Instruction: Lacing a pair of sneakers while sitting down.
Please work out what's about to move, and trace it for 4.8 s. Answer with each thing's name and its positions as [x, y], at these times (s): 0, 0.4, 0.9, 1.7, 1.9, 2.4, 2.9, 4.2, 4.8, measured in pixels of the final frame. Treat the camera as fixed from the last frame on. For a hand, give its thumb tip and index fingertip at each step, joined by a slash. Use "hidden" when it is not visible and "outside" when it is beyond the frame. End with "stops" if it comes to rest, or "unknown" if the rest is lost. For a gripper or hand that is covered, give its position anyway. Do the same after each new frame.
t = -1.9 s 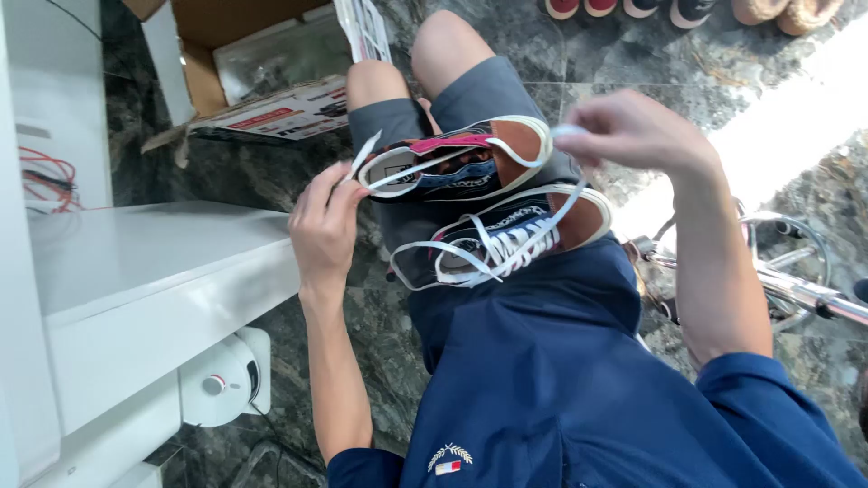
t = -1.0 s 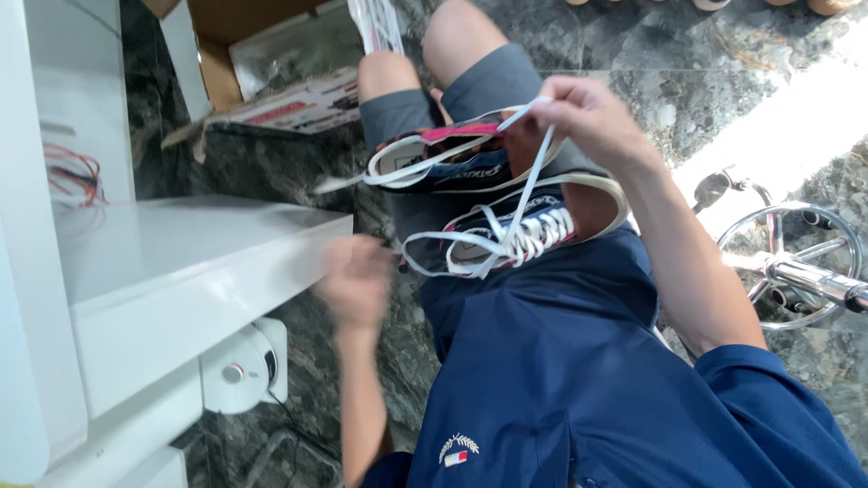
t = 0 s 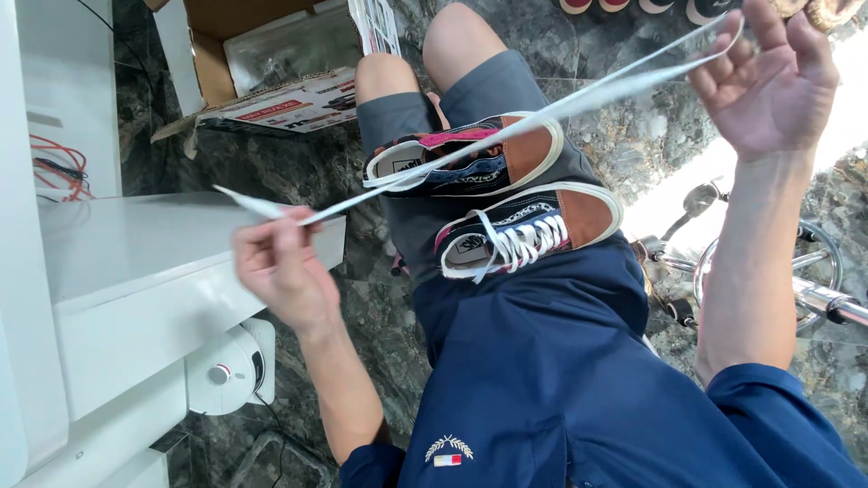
white shoelace: [522, 126] [527, 167] [530, 167] [524, 119] [525, 118] [529, 116] [528, 114] [492, 140] [475, 150]
left hand: [275, 222]/[270, 229] [508, 190]/[494, 173] [532, 187]/[506, 171] [496, 175]/[493, 158] [496, 174]/[494, 155] [494, 174]/[495, 153] [484, 160]/[489, 149] [247, 259]/[247, 260] [408, 198]/[372, 127]
right hand: [799, 25]/[755, 13] [628, 110]/[616, 119] [542, 148]/[530, 145] [513, 170]/[522, 168] [513, 171]/[521, 171] [507, 171]/[516, 170] [495, 166]/[508, 164] [528, 180]/[519, 153] [526, 173]/[520, 138]

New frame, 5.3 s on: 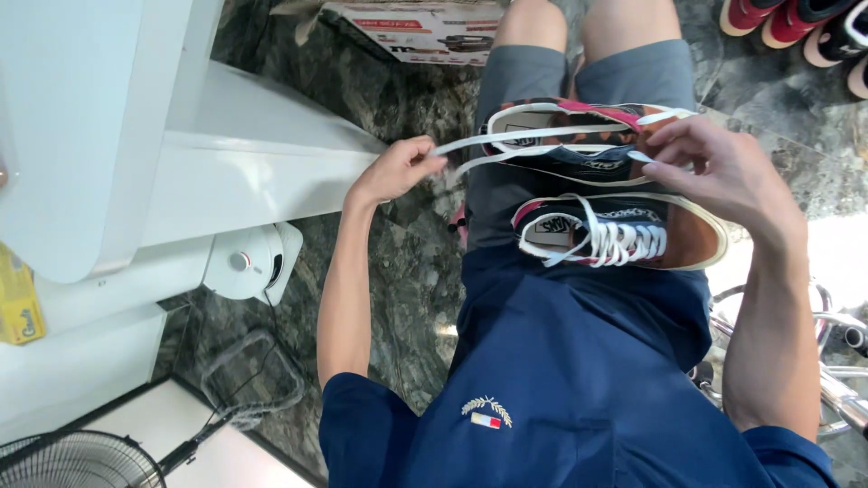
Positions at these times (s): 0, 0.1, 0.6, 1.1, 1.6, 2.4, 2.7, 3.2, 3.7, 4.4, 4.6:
white shoelace: [576, 138] [569, 139] [573, 125] [568, 121] [547, 125] [498, 144] [510, 136] [525, 146] [531, 137] [543, 132] [534, 134]
left hand: [444, 167]/[442, 173] [442, 159]/[447, 159] [446, 140]/[467, 134] [412, 140]/[412, 128] [369, 138]/[338, 126] [509, 148]/[453, 90] [500, 137]/[441, 76] [473, 142]/[457, 96] [514, 144]/[526, 146] [507, 152]/[507, 162] [455, 164]/[468, 161]
right hand: [651, 170]/[656, 144] [649, 169]/[654, 144] [655, 164]/[666, 142] [658, 158]/[664, 135] [659, 157]/[666, 136] [528, 151]/[519, 130] [512, 161]/[507, 155] [533, 151]/[538, 160] [527, 145]/[535, 146] [541, 128]/[531, 102] [609, 74]/[598, 31]

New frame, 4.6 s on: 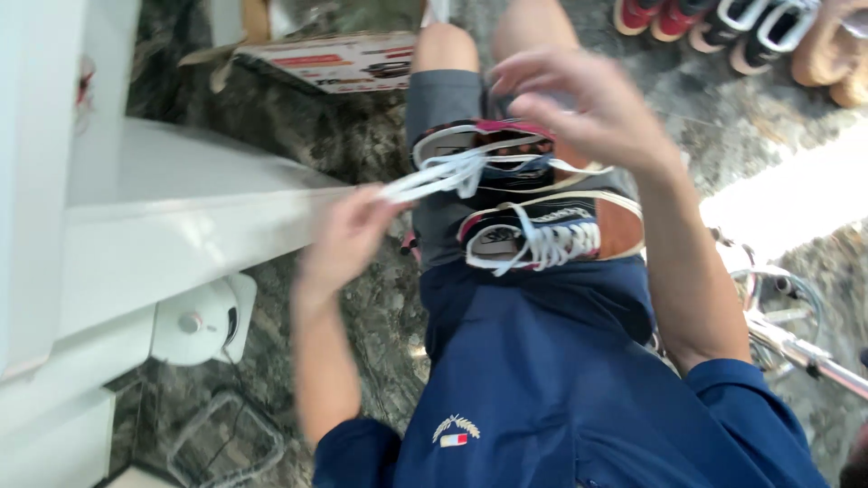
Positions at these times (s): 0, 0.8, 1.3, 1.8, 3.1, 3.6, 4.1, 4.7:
white shoelace: [464, 168] [485, 167] [473, 177] [483, 180] [476, 176] [451, 184] [473, 195] [541, 228]
left hand: [394, 205]/[408, 200] [242, 244]/[241, 262] [89, 308]/[100, 303] [105, 283]/[111, 299] [91, 298]/[92, 302] [4, 343]/[12, 343] unknown
right hand: [514, 112]/[498, 77] [638, 143]/[645, 145] [595, 159]/[627, 127] [599, 159]/[606, 144] [608, 153]/[606, 140] [596, 150]/[598, 139] [599, 144]/[609, 124] [610, 233]/[588, 219]

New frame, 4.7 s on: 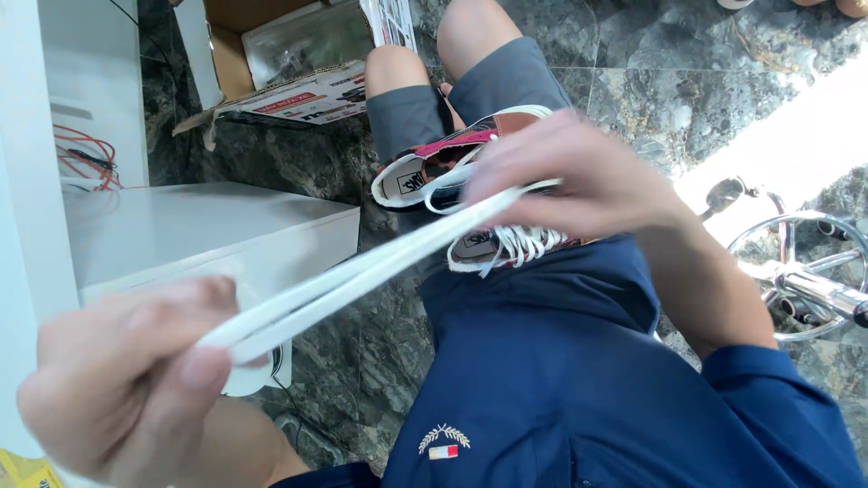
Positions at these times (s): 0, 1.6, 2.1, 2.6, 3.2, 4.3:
white shoelace: [414, 247] [555, 156] [560, 112] [487, 135] [482, 135] [497, 150]
left hand: [233, 335]/[241, 322] [530, 166]/[529, 139] [573, 74]/[575, 75] outside [433, 1]/outside [477, 177]/[478, 163]
right hand: [495, 231]/[474, 222] [620, 149]/[622, 135] unknown

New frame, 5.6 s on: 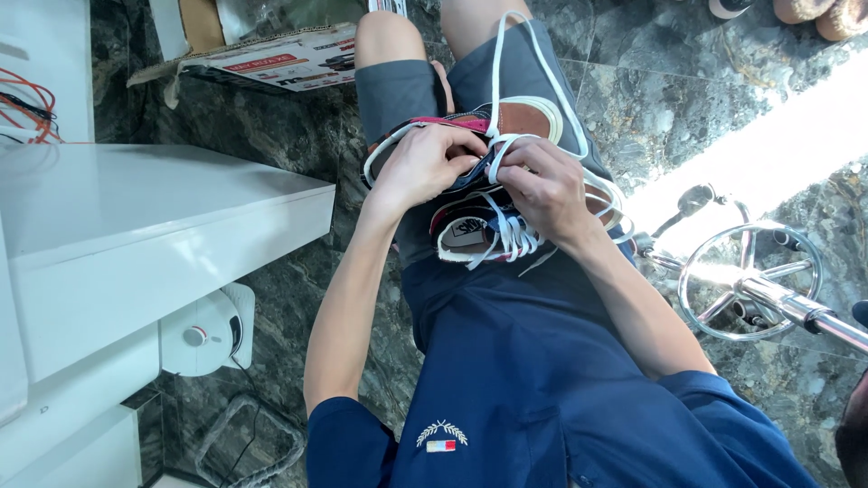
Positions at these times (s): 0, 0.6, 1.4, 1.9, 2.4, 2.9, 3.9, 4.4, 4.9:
white shoelace: [502, 142] [496, 136] [500, 133] [497, 144] [501, 151] [508, 153] [494, 155] [475, 163] [464, 169]
left hand: [474, 162]/[480, 150] [432, 153]/[445, 140] [451, 155]/[454, 155] [406, 177]/[411, 175] [412, 177]/[414, 177] [393, 175]/[397, 176] [230, 258]/[233, 258] [222, 284]/[222, 287] [236, 299]/[237, 302]
right hand: [500, 179]/[502, 174] [490, 172]/[501, 154] [487, 175]/[499, 154] [533, 127]/[539, 123] [568, 77]/[580, 75] [594, 71]/[583, 61] [544, 89]/[511, 106] [510, 125]/[494, 142] [499, 141]/[495, 149]

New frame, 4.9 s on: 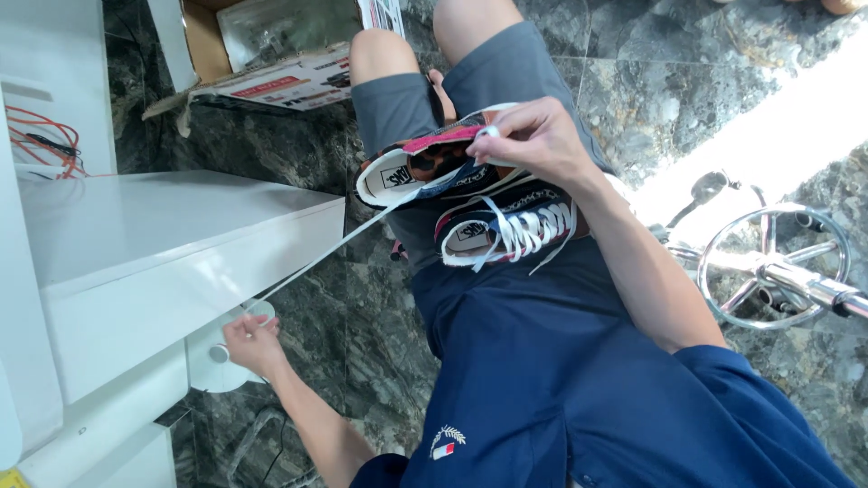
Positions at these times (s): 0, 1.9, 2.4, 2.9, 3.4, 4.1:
white shoelace: [454, 172] [541, 132] [517, 81] hidden hidden [480, 151]
left hand: [247, 316]/[248, 319] [498, 141]/[494, 132] [481, 87]/[477, 86] [458, 152]/[459, 140] stops
right hand: [480, 141]/[477, 149] [825, 155]/[828, 170] unknown

